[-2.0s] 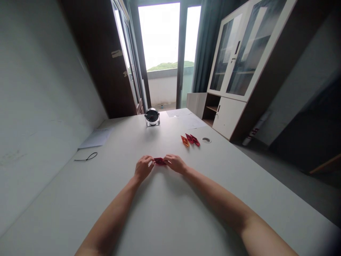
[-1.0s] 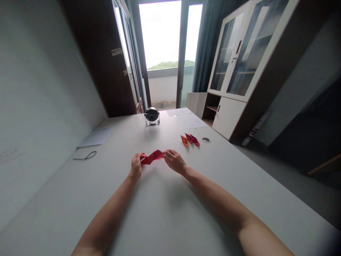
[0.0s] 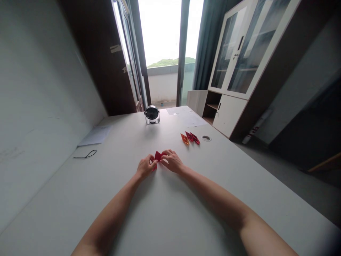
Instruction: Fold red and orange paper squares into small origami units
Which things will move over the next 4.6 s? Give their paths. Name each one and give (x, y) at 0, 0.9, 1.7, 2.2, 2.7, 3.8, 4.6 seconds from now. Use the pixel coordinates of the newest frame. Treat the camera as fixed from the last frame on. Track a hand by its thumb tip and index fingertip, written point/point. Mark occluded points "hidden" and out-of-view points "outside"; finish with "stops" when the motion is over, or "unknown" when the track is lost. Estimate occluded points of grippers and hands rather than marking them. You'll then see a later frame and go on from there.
left hand: (157, 161)/(156, 162) (157, 159)/(157, 154) unknown
right hand: (161, 161)/(161, 160) (164, 156)/(163, 156) (167, 151)/(166, 153) (168, 150)/(171, 151) (169, 151)/(165, 151) (168, 156)/(162, 151) (173, 149)/(173, 150)

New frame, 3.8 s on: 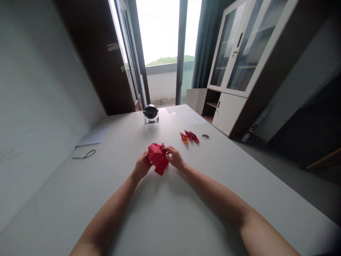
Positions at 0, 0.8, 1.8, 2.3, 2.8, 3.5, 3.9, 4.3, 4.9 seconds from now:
red origami paper: (158, 157) (156, 152) (150, 159) (126, 152) stops
orange origami paper: (184, 138) (184, 138) (184, 138) (184, 138) (186, 136) (156, 158) (156, 158) (157, 158) (153, 156)
left hand: (149, 152)/(152, 154) (139, 150)/(140, 152) (152, 159)/(152, 152) (138, 157)/(137, 151) (142, 156)/(144, 151) (151, 159)/(153, 157) (150, 159)/(153, 158) (151, 159)/(152, 160) (144, 151)/(148, 152)
right hand: (167, 155)/(161, 150) (173, 148)/(173, 149) (166, 155)/(162, 153) (187, 142)/(185, 141) (187, 143)/(185, 142) (165, 159)/(162, 160) (165, 161)/(161, 161) (165, 161)/(163, 161) (167, 157)/(165, 158)

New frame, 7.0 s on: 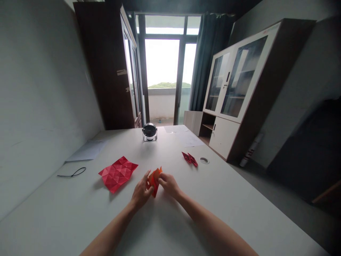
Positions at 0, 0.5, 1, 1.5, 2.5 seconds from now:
left hand: (153, 186)/(150, 171) (148, 178)/(150, 173) unknown
right hand: (159, 181)/(158, 183) (163, 171)/(163, 175) (165, 172)/(166, 172) (166, 171)/(166, 173) (163, 173)/(164, 175)

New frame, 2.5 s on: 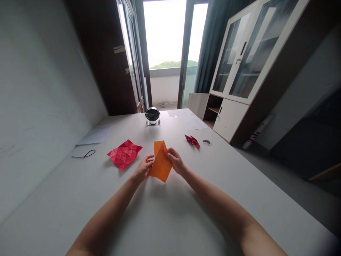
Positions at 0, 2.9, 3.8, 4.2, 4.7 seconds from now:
orange origami paper: (161, 161) hidden (123, 154) stops
red origami paper: (189, 140) (189, 140) (189, 140) (188, 139) (175, 145)
right hand: (167, 153)/(168, 155) (174, 148)/(174, 148) (194, 144)/(193, 142) (193, 143)/(192, 142) (181, 149)/(180, 150)

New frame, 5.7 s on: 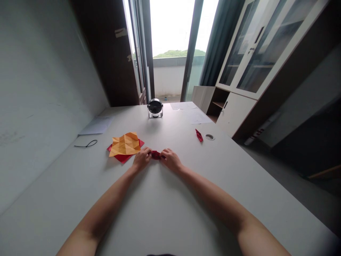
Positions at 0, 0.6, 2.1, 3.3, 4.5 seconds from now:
left hand: (151, 154)/(153, 154) (142, 147)/(141, 151) (160, 155)/(161, 157) (160, 157)/(162, 151) (159, 157)/(158, 151)
right hand: (162, 157)/(160, 157) (168, 149)/(166, 150) (168, 147)/(168, 148) (170, 148)/(168, 150) (160, 155)/(159, 155)

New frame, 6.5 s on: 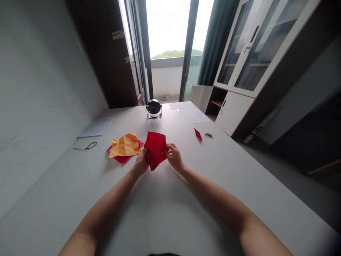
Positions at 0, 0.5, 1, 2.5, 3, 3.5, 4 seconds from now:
red origami paper: (155, 150) (157, 150) (159, 150) hidden (125, 144) (124, 145) (118, 146)
red origami boat: (198, 135) (198, 135) (198, 135) (198, 135) (198, 134) (193, 136) (190, 135)
right hand: (165, 150)/(165, 151) (172, 144)/(172, 145) (169, 146)/(168, 145) (172, 143)/(172, 147) (200, 137)/(200, 135) (201, 141)/(199, 137) (195, 140)/(194, 137)

